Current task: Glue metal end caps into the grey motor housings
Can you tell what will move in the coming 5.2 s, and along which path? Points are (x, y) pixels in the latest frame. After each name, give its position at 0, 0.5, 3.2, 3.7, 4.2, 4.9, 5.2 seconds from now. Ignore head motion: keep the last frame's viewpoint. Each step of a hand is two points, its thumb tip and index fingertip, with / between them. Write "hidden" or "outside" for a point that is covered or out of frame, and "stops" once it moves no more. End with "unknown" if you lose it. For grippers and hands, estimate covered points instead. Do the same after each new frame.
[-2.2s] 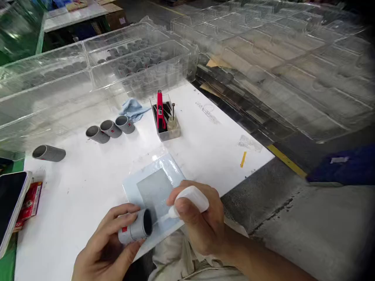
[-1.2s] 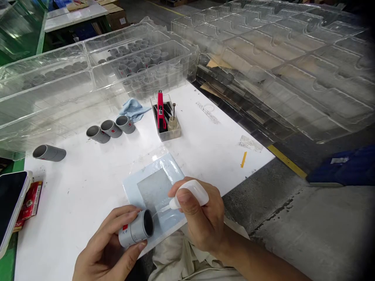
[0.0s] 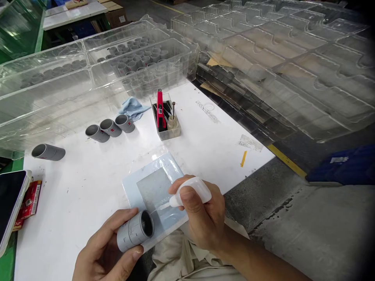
grey motor housing: (135, 230) (135, 231) hidden (128, 214) (127, 214) (129, 213) (134, 211)
white glue bottle: (192, 193) (191, 194) (191, 112) stops

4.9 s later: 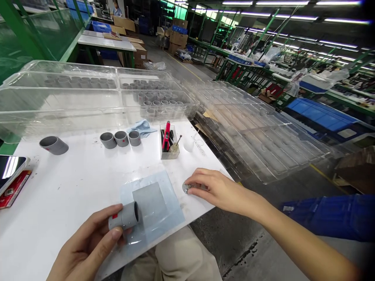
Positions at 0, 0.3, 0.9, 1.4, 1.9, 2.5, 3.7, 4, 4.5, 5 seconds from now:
grey motor housing: (124, 217) (127, 216) (125, 224) (126, 226) (126, 227) (127, 228) (143, 204) (139, 207) (137, 208) (136, 205)
round metal end cap: (187, 187) (187, 187) (148, 215) (143, 221) (142, 222) (143, 223) (144, 203) (139, 206) stops
thin metal rod tool: (178, 141) (178, 141) (178, 141) (178, 141) (178, 141) (178, 141) (178, 141) (177, 142) (171, 173) (144, 193)
left hand: (119, 224)/(118, 205) (126, 229)/(122, 203) (132, 231)/(126, 209) (131, 234)/(126, 212) (132, 236)/(127, 213) (133, 238)/(129, 214) (148, 209)/(152, 190) (144, 212)/(147, 192) (144, 212)/(143, 195) (145, 210)/(144, 194)
right hand: (190, 190)/(184, 187) (191, 190)/(184, 185) (152, 222)/(147, 207) (149, 227)/(143, 214) (148, 229)/(141, 214) (147, 225)/(140, 215) (182, 141)/(182, 135) (179, 136)/(176, 138) (179, 168)/(172, 161) (144, 192)/(137, 190)

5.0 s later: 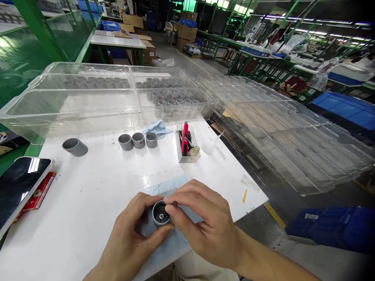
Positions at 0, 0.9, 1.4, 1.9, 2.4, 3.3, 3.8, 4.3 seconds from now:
grey motor housing: (159, 215) (165, 230) (165, 231) (167, 233) (166, 231) hidden hidden hidden
white glue bottle: (209, 145) (209, 145) (209, 145) (209, 145) (209, 145) (209, 145) (209, 145) (212, 170)
thin metal rod tool: (171, 205) (193, 146) (203, 230) (184, 219) (204, 227) (202, 148) stops
left hand: (168, 220)/(166, 203) (169, 229)/(175, 211) (169, 231)/(175, 212) (168, 233)/(177, 217) (169, 233)/(177, 213) unknown
right hand: (173, 206)/(166, 204) (201, 142)/(198, 144) (213, 225)/(209, 223) (189, 223)/(180, 227) (215, 227)/(212, 229) (225, 148)/(223, 156) (219, 154)/(217, 153) (213, 175)/(212, 168)

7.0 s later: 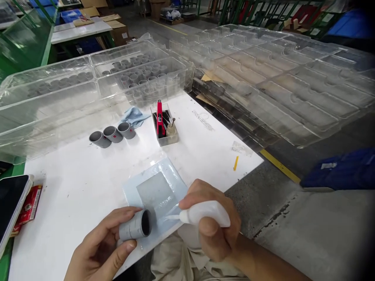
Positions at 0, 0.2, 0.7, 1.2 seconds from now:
white glue bottle: (205, 215) (193, 221) (186, 206) (184, 204)
left hand: (135, 237)/(132, 218) (137, 239)/(135, 223) (136, 241)/(135, 229) (135, 240)/(136, 229)
right hand: (199, 226)/(181, 210) (184, 233)/(170, 222) (174, 211)/(167, 219) (173, 208)/(168, 218)

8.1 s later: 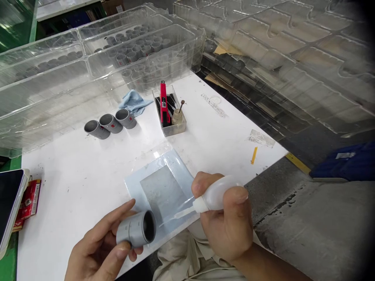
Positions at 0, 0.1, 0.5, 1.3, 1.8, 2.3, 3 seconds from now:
grey motor housing: hidden (134, 222) (138, 222) (140, 227) stops
white glue bottle: (218, 194) (220, 194) (220, 202) (208, 223) (203, 216) (206, 214) (206, 208)
right hand: (239, 194)/(196, 198) (240, 190)/(199, 195) (230, 195)/(197, 201) (203, 235)/(180, 215) (198, 223)/(178, 210) (199, 224)/(180, 210) (199, 213)/(181, 215)

